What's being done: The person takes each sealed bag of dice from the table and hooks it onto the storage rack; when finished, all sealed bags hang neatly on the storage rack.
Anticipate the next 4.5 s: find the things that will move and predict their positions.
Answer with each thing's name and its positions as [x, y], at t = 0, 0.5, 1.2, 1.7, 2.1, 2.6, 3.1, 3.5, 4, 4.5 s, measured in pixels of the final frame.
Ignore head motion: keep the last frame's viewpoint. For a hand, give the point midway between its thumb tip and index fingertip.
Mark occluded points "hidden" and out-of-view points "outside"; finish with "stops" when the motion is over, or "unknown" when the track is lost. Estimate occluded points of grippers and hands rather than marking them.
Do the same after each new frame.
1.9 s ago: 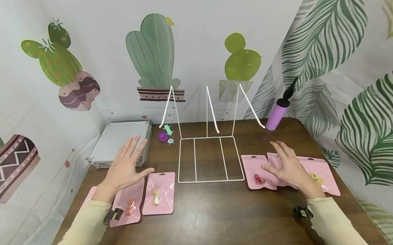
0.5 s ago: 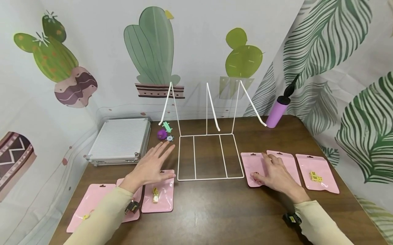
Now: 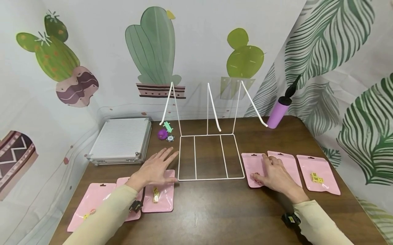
right hand: [260, 165] [258, 167] [259, 168] [261, 167] [261, 166] [259, 163] [260, 163] [262, 160] [265, 158] [269, 158]

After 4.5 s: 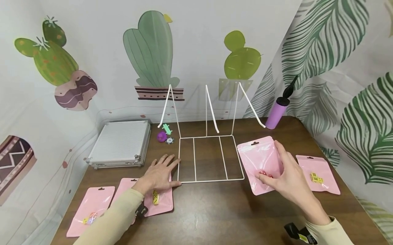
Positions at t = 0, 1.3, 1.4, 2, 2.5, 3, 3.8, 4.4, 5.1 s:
pink bag of red dice: [260, 165] [269, 157] [269, 156] [268, 151] [261, 144] [244, 111] [237, 101] stops
right hand: [268, 159] [278, 153] [278, 151] [275, 146] [267, 139] [249, 107] [246, 101] [250, 108] [260, 125]

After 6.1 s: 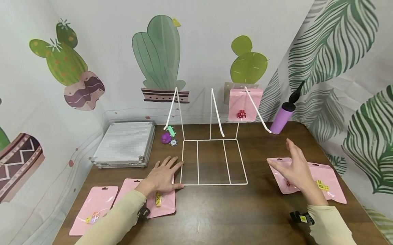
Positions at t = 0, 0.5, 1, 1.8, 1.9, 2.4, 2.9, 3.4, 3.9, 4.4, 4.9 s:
pink bag of red dice: [285, 176] [285, 176] [285, 176] [284, 175] [284, 175] [284, 174] [283, 174] [282, 173] [280, 167] [277, 165] [275, 164]
right hand: [280, 150] [284, 157] [284, 162] [288, 170] [289, 170] [290, 170] [290, 169] [288, 167] [287, 161] [284, 157] [282, 157]

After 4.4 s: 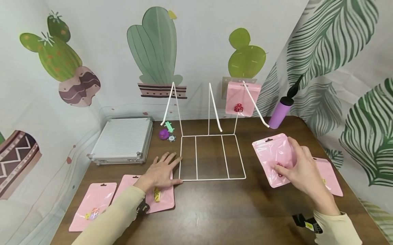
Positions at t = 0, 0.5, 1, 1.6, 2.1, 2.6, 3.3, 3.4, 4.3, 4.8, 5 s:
pink bag of red dice: [275, 160] [273, 159] [271, 159] [274, 159] [275, 157] [273, 149] [271, 147] [271, 147] [247, 107] [244, 102] [243, 101]
right hand: [282, 152] [280, 152] [279, 153] [281, 153] [288, 150] [286, 143] [280, 142] [279, 142] [253, 102] stops

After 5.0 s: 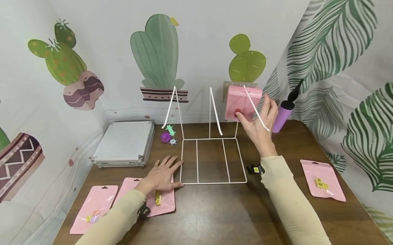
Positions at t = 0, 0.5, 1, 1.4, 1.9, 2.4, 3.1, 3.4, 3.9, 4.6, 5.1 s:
pink bag of yellow dice: [322, 180] [322, 180] [322, 180] [322, 180] [322, 180] [322, 180] [322, 180] [322, 180] [316, 175] stops
right hand: [252, 104] [254, 108] [262, 116] [280, 130] [296, 143] [312, 153] [320, 166] [322, 169] [326, 173] [328, 178] [328, 177]

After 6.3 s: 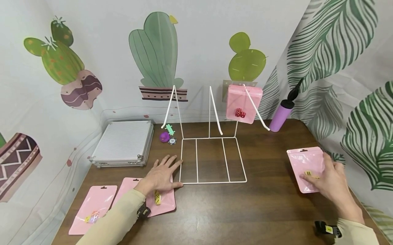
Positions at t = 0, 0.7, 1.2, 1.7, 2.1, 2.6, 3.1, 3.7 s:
pink bag of yellow dice: [308, 169] [278, 167] [255, 166] [242, 164] [238, 162] [234, 157] [230, 153] [227, 147]
right hand: [315, 165] [285, 162] [262, 162] [249, 162] [247, 158] [244, 154] [240, 149] [234, 144]

